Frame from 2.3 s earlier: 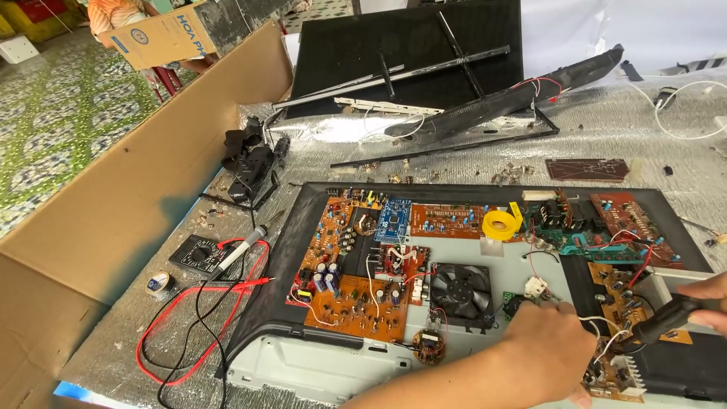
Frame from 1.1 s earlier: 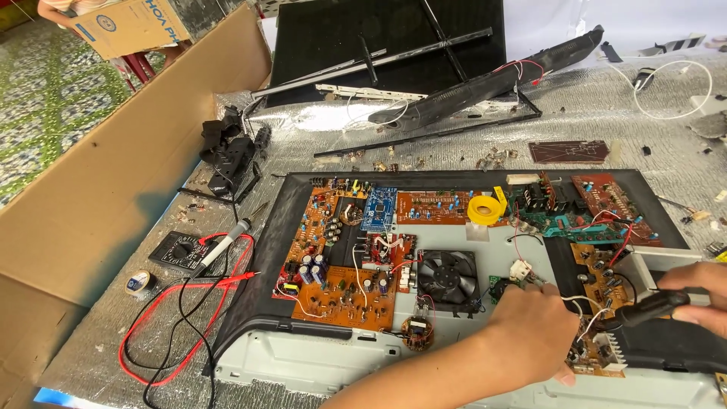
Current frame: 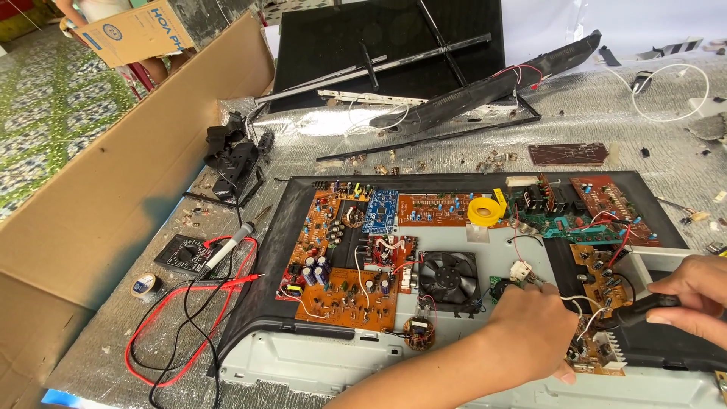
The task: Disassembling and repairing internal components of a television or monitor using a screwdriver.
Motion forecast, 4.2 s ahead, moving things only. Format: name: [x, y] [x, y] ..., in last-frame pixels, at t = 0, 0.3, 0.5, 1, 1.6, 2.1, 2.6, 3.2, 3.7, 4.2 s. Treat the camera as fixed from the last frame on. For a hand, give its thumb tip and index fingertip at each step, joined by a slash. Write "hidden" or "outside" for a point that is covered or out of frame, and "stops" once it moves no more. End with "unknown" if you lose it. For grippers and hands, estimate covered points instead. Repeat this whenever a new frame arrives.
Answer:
black-handled screwdriver: [634, 311] [631, 310] [620, 315] [607, 308] [615, 310] [621, 312] [633, 312] [642, 312] stops
left hand: [575, 381]/[553, 331] [577, 382]/[555, 331] [577, 381]/[556, 331] [571, 375]/[553, 328] [570, 371]/[556, 329] [575, 380]/[555, 330] [573, 381]/[551, 332] [571, 387]/[541, 334] stops
right hand: [653, 319]/[652, 294] [636, 299]/[639, 284] [642, 284]/[627, 289] [632, 271]/[618, 304] [662, 275]/[640, 302] [653, 282]/[635, 292] [638, 303]/[642, 294] [680, 328]/[656, 291] [678, 324]/[658, 301] [678, 319]/[680, 304]

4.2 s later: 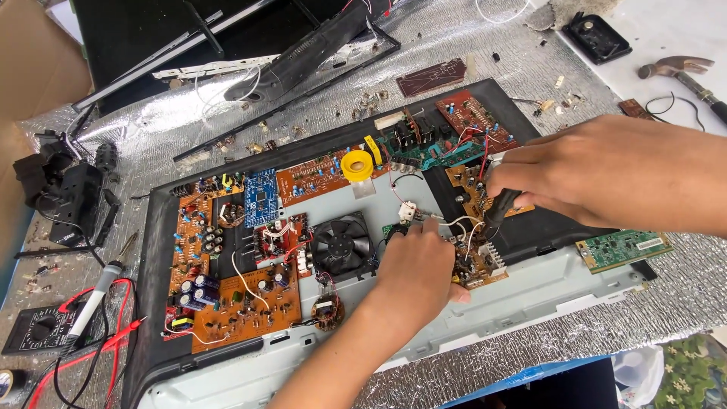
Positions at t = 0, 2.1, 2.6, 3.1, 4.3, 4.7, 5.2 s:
left hand: [469, 299]/[434, 262] [470, 289]/[450, 250] [472, 287]/[452, 248] [468, 291]/[450, 251] [474, 302]/[441, 262] [475, 304]/[448, 258] [474, 301]/[447, 263]

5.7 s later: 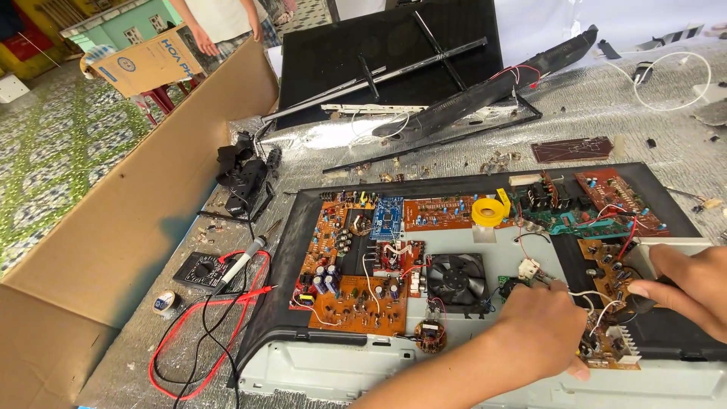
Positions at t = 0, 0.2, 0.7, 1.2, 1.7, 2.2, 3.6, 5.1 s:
black-handled screwdriver: [640, 301] [639, 298] [638, 293] [646, 293] [647, 293] [657, 296] [640, 300] [642, 294]
right hand: [641, 295]/[669, 284] [649, 297]/[647, 285] [644, 280]/[666, 264] [663, 287]/[665, 277] [653, 293]/[666, 283] [671, 299]/[690, 287] [649, 299]/[666, 283] [665, 301]/[661, 287]

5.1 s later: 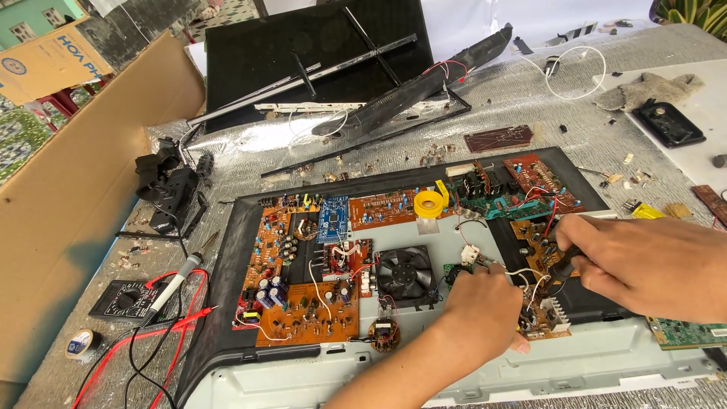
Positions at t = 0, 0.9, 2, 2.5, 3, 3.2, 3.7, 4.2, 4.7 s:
right hand: [582, 270]/[578, 258] [585, 265]/[604, 247] [574, 269]/[577, 259] [572, 266]/[570, 250] [556, 257]/[593, 242] [576, 260]/[569, 252] [577, 278]/[581, 261] [589, 263]/[572, 250] [571, 267]/[584, 253]

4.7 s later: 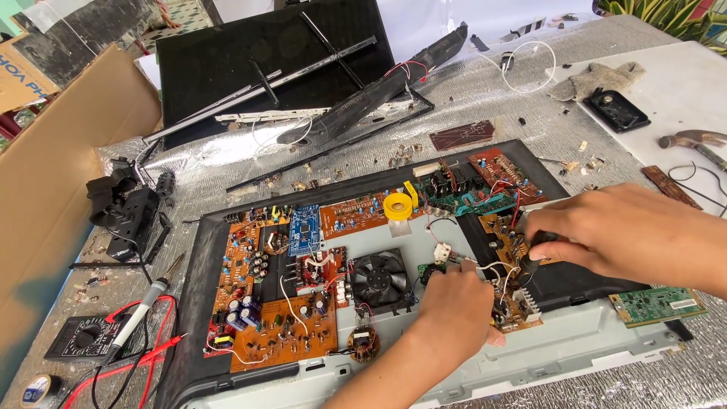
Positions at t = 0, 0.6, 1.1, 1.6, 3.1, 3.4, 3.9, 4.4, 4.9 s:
right hand: [535, 259]/[546, 243] [528, 259]/[539, 246] [528, 258]/[542, 247] [528, 255]/[543, 237] [539, 244]/[574, 232] [556, 248]/[554, 236] [554, 245]/[538, 233] [548, 251]/[551, 235] [548, 259]/[568, 240]

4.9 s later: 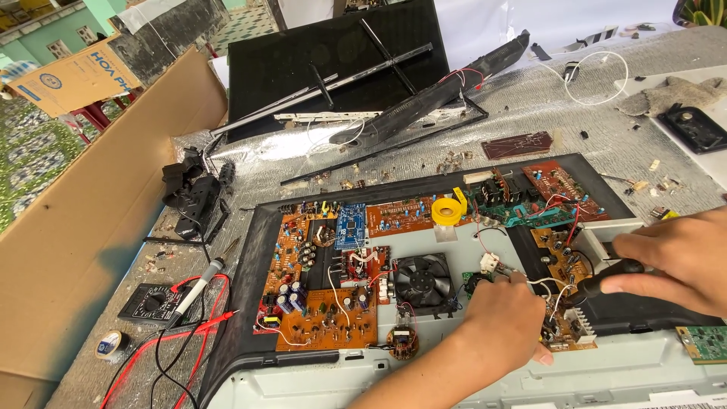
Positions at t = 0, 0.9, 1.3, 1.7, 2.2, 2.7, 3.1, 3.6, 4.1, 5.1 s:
black-handled screwdriver: [598, 283] [595, 280] [591, 284] [593, 280] [578, 285] [573, 280] [575, 272] [582, 277] stops
right hand: [609, 283]/[634, 265] [605, 285]/[633, 261] [609, 288]/[618, 269] [602, 286]/[608, 273] [597, 287]/[572, 258] [582, 279]/[568, 249] [590, 261]/[570, 243] [598, 267]/[576, 250] [611, 262]/[581, 251] [606, 273]/[576, 253]

